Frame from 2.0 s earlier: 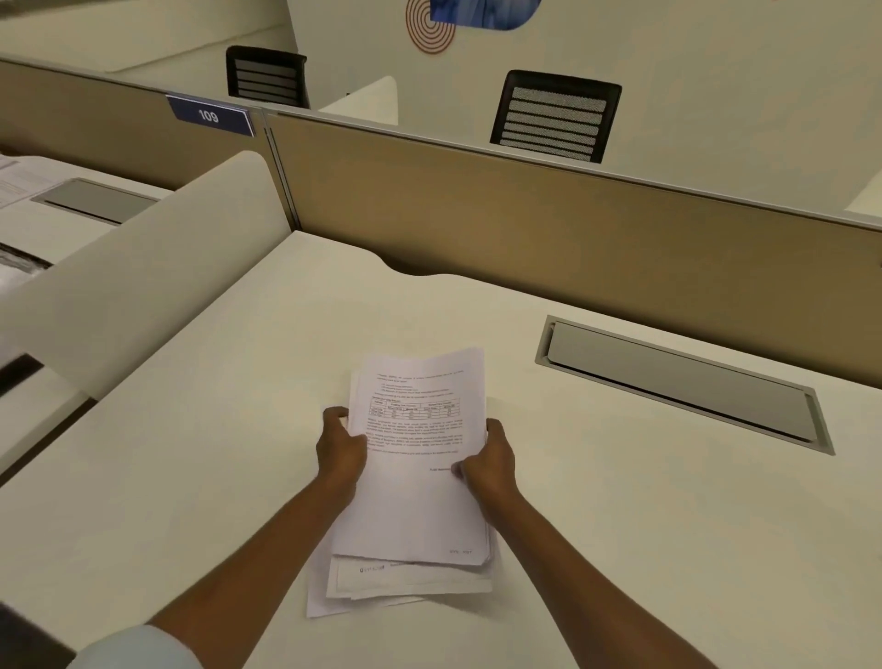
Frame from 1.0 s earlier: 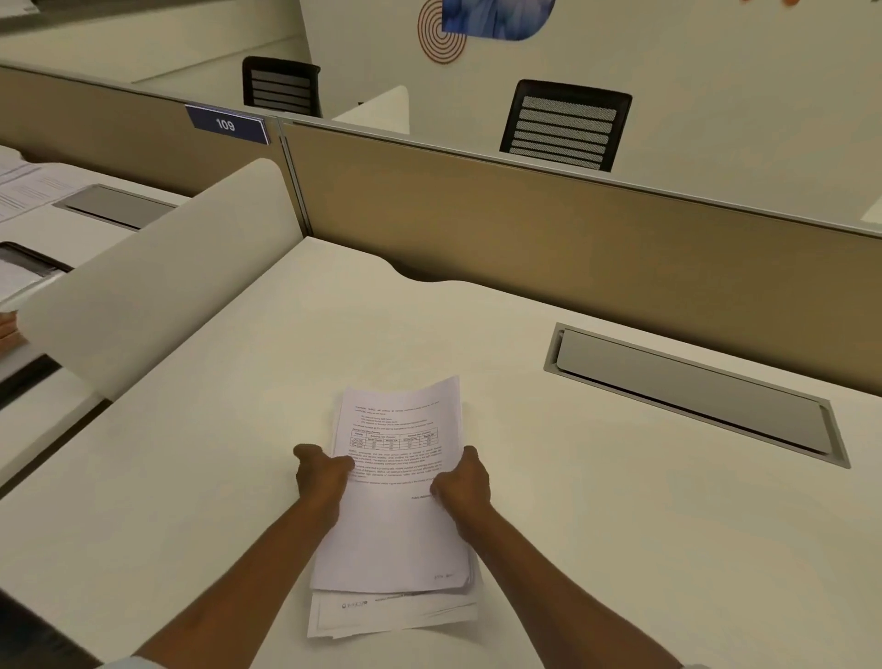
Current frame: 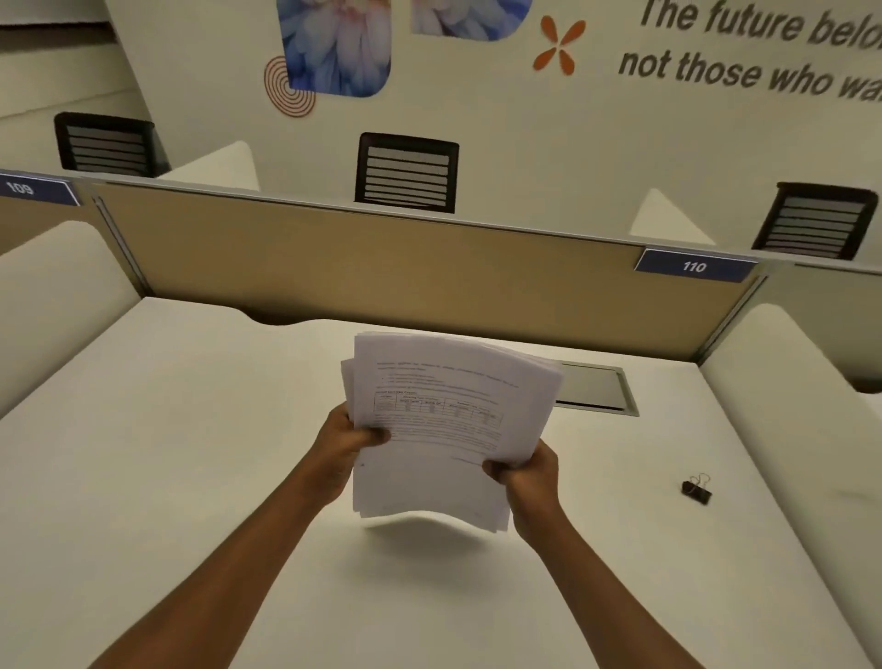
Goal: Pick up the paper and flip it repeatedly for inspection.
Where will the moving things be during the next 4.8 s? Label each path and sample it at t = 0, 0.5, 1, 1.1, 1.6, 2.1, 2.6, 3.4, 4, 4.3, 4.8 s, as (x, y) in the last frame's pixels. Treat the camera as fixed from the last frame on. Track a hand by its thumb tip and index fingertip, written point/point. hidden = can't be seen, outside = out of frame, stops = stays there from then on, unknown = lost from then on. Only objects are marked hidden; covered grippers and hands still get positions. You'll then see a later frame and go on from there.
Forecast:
stack of printed paper: (441, 433) (477, 455) (484, 458) (485, 462) (487, 460) (488, 464) (488, 465) (481, 464) (478, 450) (486, 452) (486, 449)
left hand: (393, 438)/(398, 404) (441, 441)/(441, 414) (459, 454)/(449, 431) (456, 459)/(449, 434) (449, 393)/(439, 392) (451, 354)/(419, 371) (429, 360)/(418, 372) (458, 457)/(444, 429) (449, 452)/(447, 432) (460, 449)/(449, 432) (456, 446)/(451, 431)
right hand: (485, 472)/(490, 440) (520, 490)/(522, 464) (516, 495)/(522, 468) (516, 497)/(523, 473) (513, 505)/(516, 479) (514, 505)/(518, 476) (515, 505)/(519, 475) (514, 510)/(513, 481) (520, 503)/(518, 488) (517, 500)/(521, 483) (513, 500)/(519, 481)

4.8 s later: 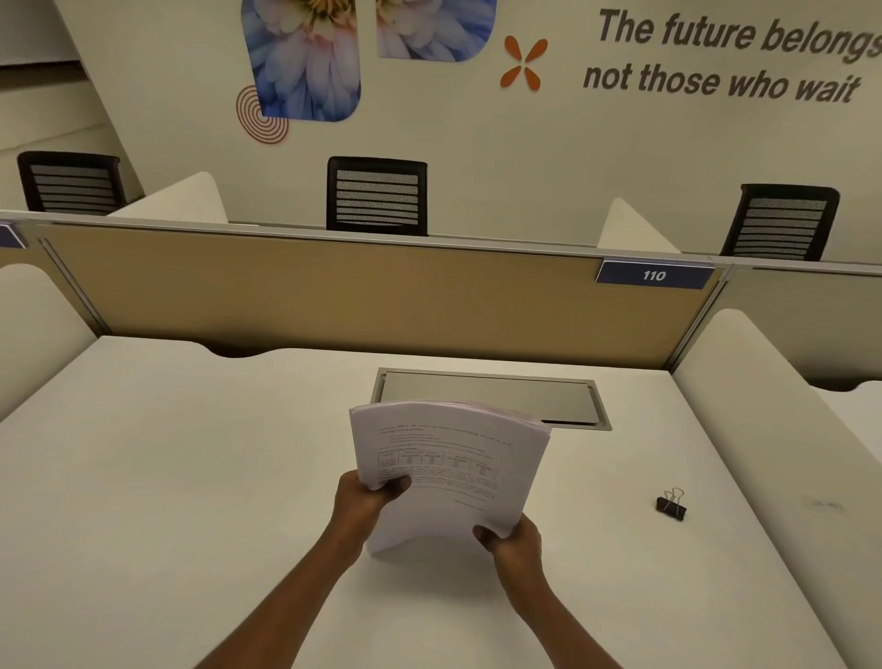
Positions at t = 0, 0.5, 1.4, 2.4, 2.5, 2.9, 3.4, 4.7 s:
stack of printed paper: (442, 480) (437, 483) (439, 491) (446, 490) (445, 488) (451, 488) (497, 471) (500, 494)
left hand: (410, 480)/(403, 464) (407, 481)/(400, 462) (409, 487)/(404, 465) (412, 486)/(408, 470) (411, 484)/(407, 469) (424, 485)/(415, 469) (467, 454)/(459, 438) (455, 412)/(438, 405)
right hand: (474, 532)/(479, 512) (515, 406)/(514, 401) (532, 452)/(526, 419) (489, 497)/(497, 478) (486, 496)/(495, 472) (496, 489)/(499, 477) (543, 473)/(551, 459) (528, 518)/(539, 492)

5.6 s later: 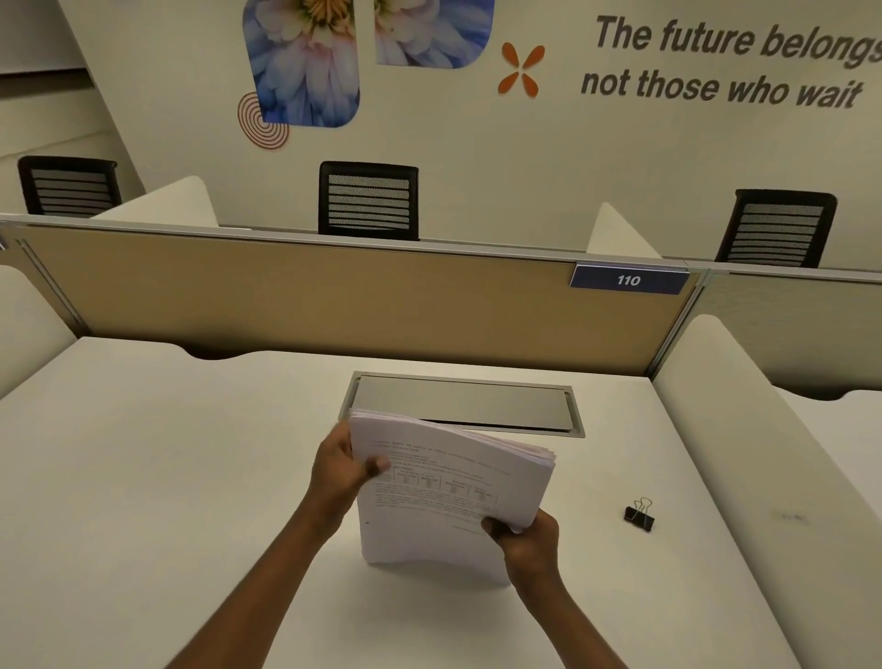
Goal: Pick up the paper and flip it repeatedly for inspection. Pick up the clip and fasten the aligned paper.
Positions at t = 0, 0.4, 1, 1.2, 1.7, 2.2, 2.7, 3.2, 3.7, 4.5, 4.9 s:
stack of printed paper: (441, 499) (444, 504) (445, 498) (445, 496) (450, 489) (457, 487) (463, 483) (462, 485) (456, 497) (408, 521) (387, 521)
black binder clip: (639, 517) (639, 517) (639, 517) (639, 517) (639, 517) (639, 517) (639, 517) (633, 523) (611, 478) (385, 402) (335, 408)
left hand: (398, 456)/(384, 427) (422, 485)/(416, 459) (405, 477)/(418, 453) (417, 468)/(416, 445) (431, 445)/(422, 421) (439, 455)/(431, 431) (437, 448)/(434, 429) (434, 450)/(435, 433) (431, 458)/(430, 441) (383, 475)/(386, 449) (358, 472)/(364, 446)
right hand: (479, 522)/(488, 498) (484, 520)/(491, 502) (487, 521)/(494, 500) (487, 517)/(492, 496) (494, 499)/(497, 480) (494, 504)/(504, 484) (589, 480)/(605, 470) (648, 524)/(637, 524) (610, 476)/(611, 470) (419, 409)/(389, 376) (364, 399)/(342, 383)

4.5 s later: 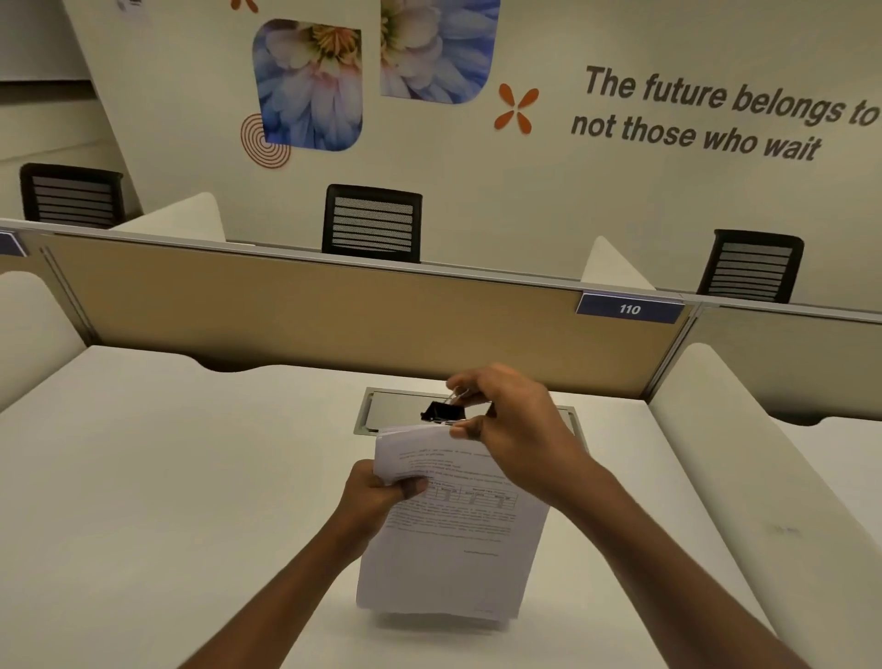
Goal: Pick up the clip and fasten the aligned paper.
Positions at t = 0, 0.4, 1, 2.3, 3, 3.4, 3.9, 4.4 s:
stack of printed paper: (451, 526) (431, 525) (419, 527) (423, 531) (489, 520) (552, 538) (618, 552) (639, 547)
black binder clip: (442, 411) (368, 416) (336, 431) (362, 433) (452, 401) (522, 420) (581, 451) (600, 452)
left hand: (427, 482)/(427, 458) (403, 478)/(406, 454) (394, 477)/(397, 459) (394, 478)/(402, 457) (463, 465)/(454, 450) (498, 466)/(486, 458) (551, 499)/(541, 495) (576, 495)/(566, 491)
right hand: (472, 419)/(446, 388) (423, 408)/(404, 393) (396, 416)/(390, 402) (386, 458)/(399, 355) (545, 503)/(545, 489) (601, 513)/(598, 501) (655, 525)/(661, 525) (667, 522)/(677, 523)

